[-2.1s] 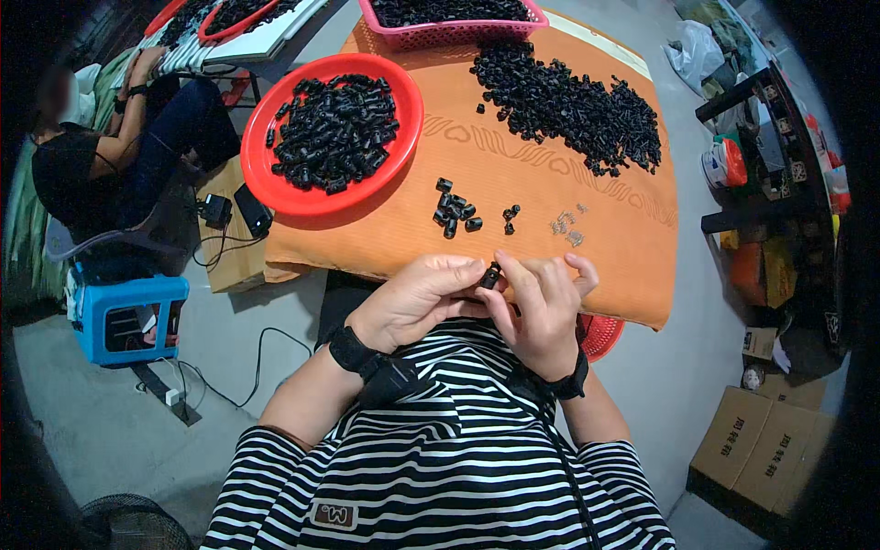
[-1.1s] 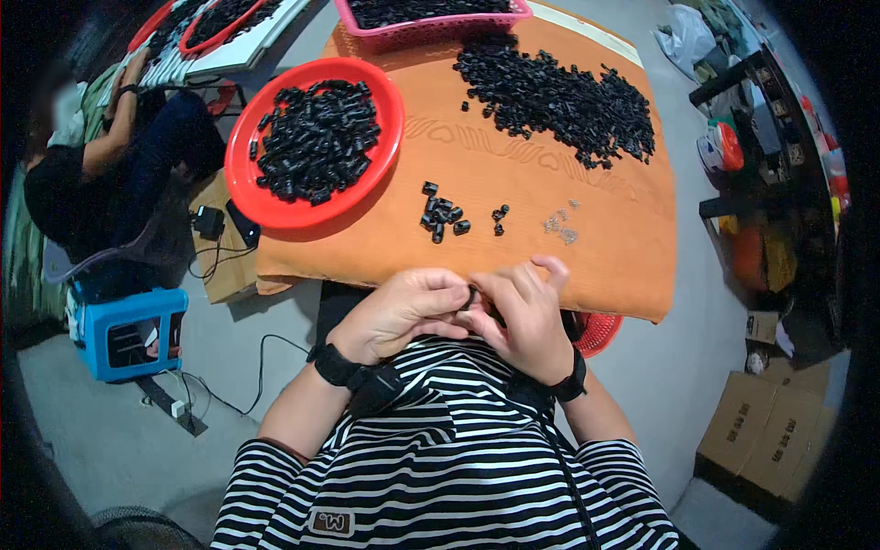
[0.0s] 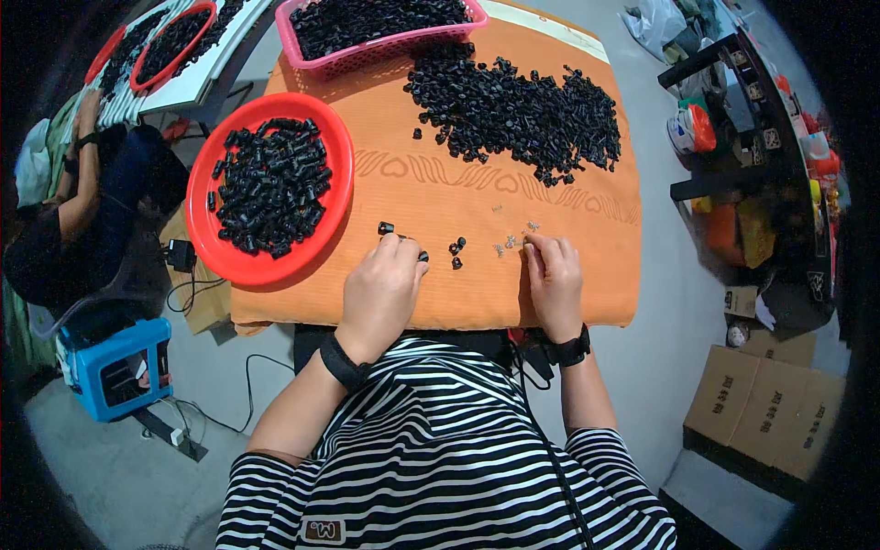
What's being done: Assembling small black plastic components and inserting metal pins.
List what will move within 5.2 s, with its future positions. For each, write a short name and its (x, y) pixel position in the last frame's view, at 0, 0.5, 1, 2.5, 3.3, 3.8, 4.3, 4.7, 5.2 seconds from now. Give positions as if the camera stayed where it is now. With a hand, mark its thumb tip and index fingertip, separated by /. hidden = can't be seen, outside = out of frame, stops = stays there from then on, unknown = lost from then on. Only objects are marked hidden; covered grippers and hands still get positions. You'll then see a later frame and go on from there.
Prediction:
black plastic cylindrical housing: hidden (447, 300) (443, 273) (447, 285) stops
left hand: (426, 267)/(416, 258) (441, 297)/(443, 301) (438, 274)/(440, 276) (440, 291)/(443, 284) (443, 292)/(447, 283) stops
right hand: (531, 250)/(532, 236) (504, 206)/(493, 184) (494, 249)/(493, 235) (457, 290)/(456, 282) (456, 294)/(455, 285) (460, 265)/(460, 259) (460, 290)/(460, 281) (466, 266)/(464, 255) (464, 288)/(461, 279)

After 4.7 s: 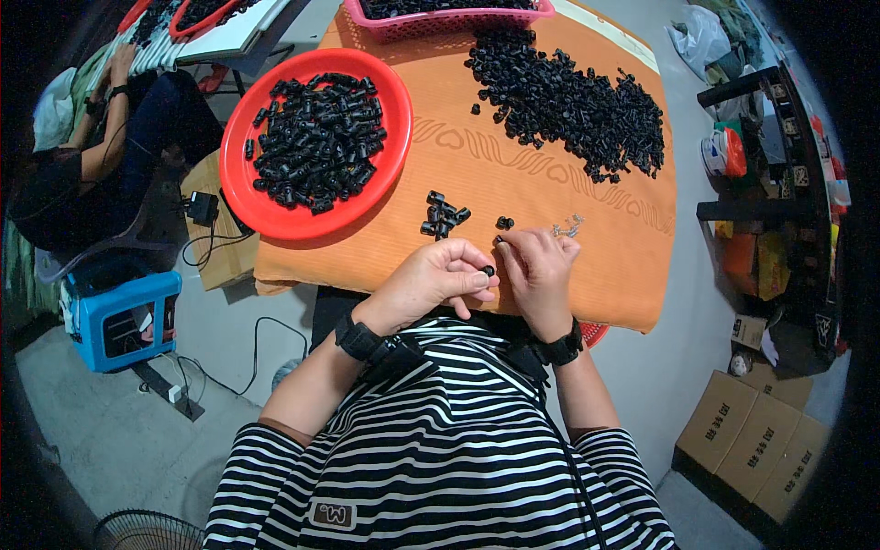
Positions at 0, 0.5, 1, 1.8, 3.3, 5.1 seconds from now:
small black plastic cap: (498, 241) (497, 250) (496, 262) hidden hidden hidden
left hand: (485, 273)/(488, 268) (484, 273)/(488, 267) (486, 270)/(490, 269) (488, 262)/(492, 274) (493, 275)/(493, 291) (499, 276)/(501, 284)
right hand: (508, 247)/(507, 236) (506, 268)/(504, 259) (501, 269)/(499, 258) (485, 291)/(504, 267) (489, 301)/(511, 275) (508, 285)/(509, 277)

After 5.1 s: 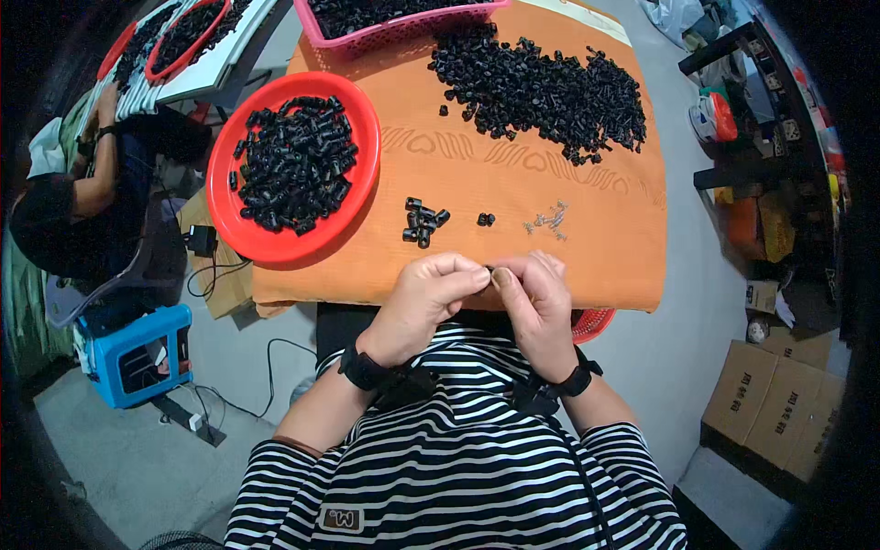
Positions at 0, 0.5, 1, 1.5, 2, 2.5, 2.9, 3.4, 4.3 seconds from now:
black plastic cylindrical housing: (488, 271) (484, 275) (480, 278) (477, 272) (475, 266) (464, 268) (470, 271) (466, 278) hidden
left hand: (483, 273)/(488, 281) (475, 269)/(483, 278) (471, 267)/(483, 287) (475, 271)/(474, 299) (470, 265)/(483, 263) (461, 260)/(482, 256) (471, 273)/(486, 267) (454, 254)/(480, 275) (351, 185)/(348, 158)
right hand: (494, 281)/(494, 273) (472, 302)/(489, 265) (473, 296)/(490, 267) (479, 305)/(486, 282) (530, 234)/(543, 197) (549, 223)/(552, 211) (575, 219)/(577, 200) (561, 246)/(568, 237) (547, 228)/(549, 219)

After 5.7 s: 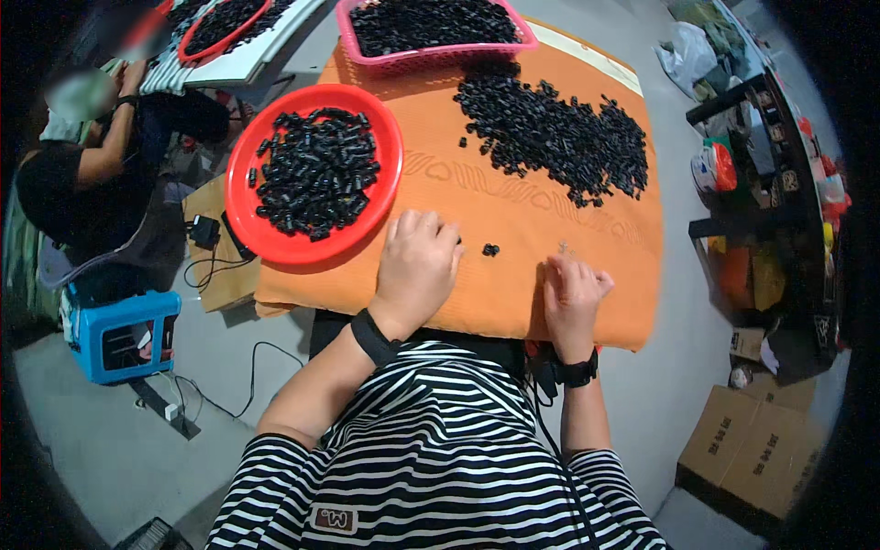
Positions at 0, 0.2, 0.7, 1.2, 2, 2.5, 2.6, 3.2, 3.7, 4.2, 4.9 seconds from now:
left hand: (458, 251)/(458, 234) (455, 250)/(454, 237) (489, 302)/(494, 293) (483, 294)/(490, 287) (477, 287)/(484, 279) (479, 282)/(486, 274) (478, 282)/(485, 274) (478, 285)/(480, 275) (481, 288)/(488, 280) (483, 294)/(491, 291) (491, 301)/(499, 297)
right hand: (552, 275)/(555, 262) (551, 275)/(553, 257) (572, 274)/(577, 269) (562, 286)/(569, 286) (508, 284)/(507, 275) (503, 287)/(504, 281) (501, 290)/(502, 283) (495, 290)/(497, 283) (497, 291)/(496, 283) (522, 269)/(507, 230) (512, 201)/(500, 162)

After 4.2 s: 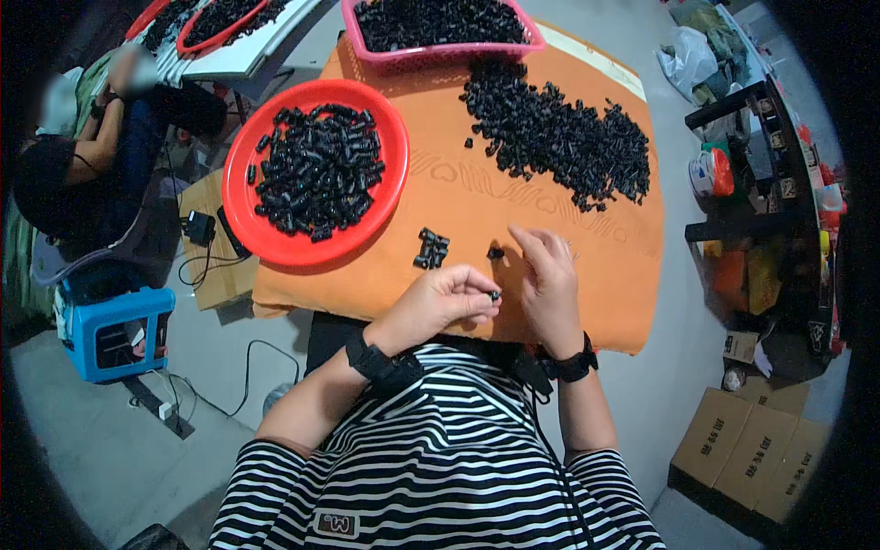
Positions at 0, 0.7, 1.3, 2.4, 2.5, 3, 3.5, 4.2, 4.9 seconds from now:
black plastic cylindrical housing: (494, 296) (498, 301) (492, 301) (486, 296) (486, 297) (490, 307) (475, 318) (479, 325) (478, 327)
small black plastic cap: hidden hidden hidden hidden hidden (513, 245) (511, 247) (495, 327) (488, 325)
bunch of small black plastic caps: hidden (498, 152) (508, 164) hidden hidden (499, 227) stops
left hand: (487, 297)/(494, 294) (494, 304)/(502, 300) (490, 306)/(496, 300) (480, 299)/(487, 294) (480, 300)/(487, 295) (486, 311)/(491, 306) (469, 321)/(479, 314) (475, 335)/(483, 319) (474, 337)/(481, 321)
right hand: (525, 273)/(512, 233) (516, 203)/(505, 163) (520, 213)/(505, 175) (506, 242)/(488, 203) (499, 252)/(487, 217) (530, 237)/(530, 224) (515, 257)/(518, 244) (501, 333)/(498, 324) (490, 331)/(486, 317)

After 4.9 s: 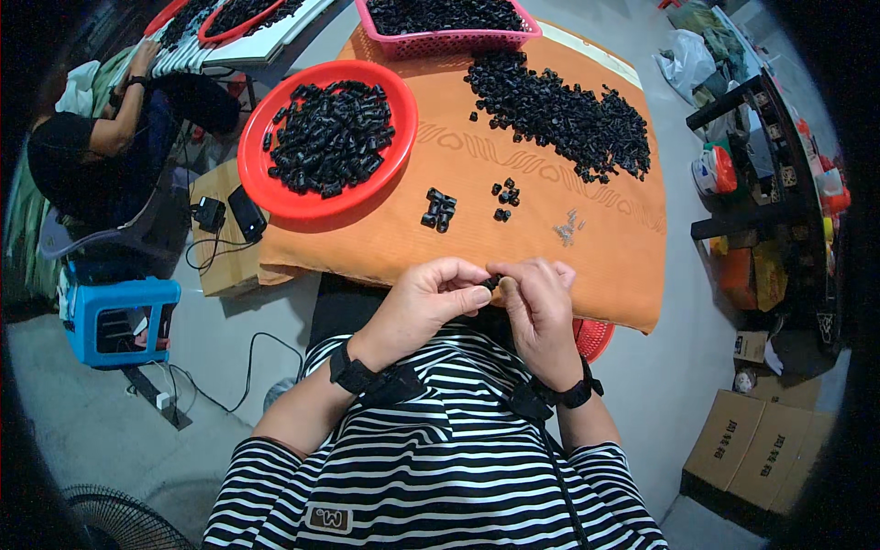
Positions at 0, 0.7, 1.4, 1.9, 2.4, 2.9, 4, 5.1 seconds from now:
left hand: (484, 293)/(491, 280) (485, 293)/(491, 283) (483, 291)/(489, 294) (475, 277)/(490, 289) (472, 271)/(490, 293) (477, 274)/(486, 301) (478, 279)/(486, 289) (435, 223)/(430, 206)
right hand: (500, 285)/(496, 270) (505, 293)/(496, 273) (500, 296)/(498, 278) (480, 304)/(495, 271) (480, 304)/(493, 273) (473, 313)/(492, 285) (569, 237)/(580, 209) (496, 215)/(496, 186)

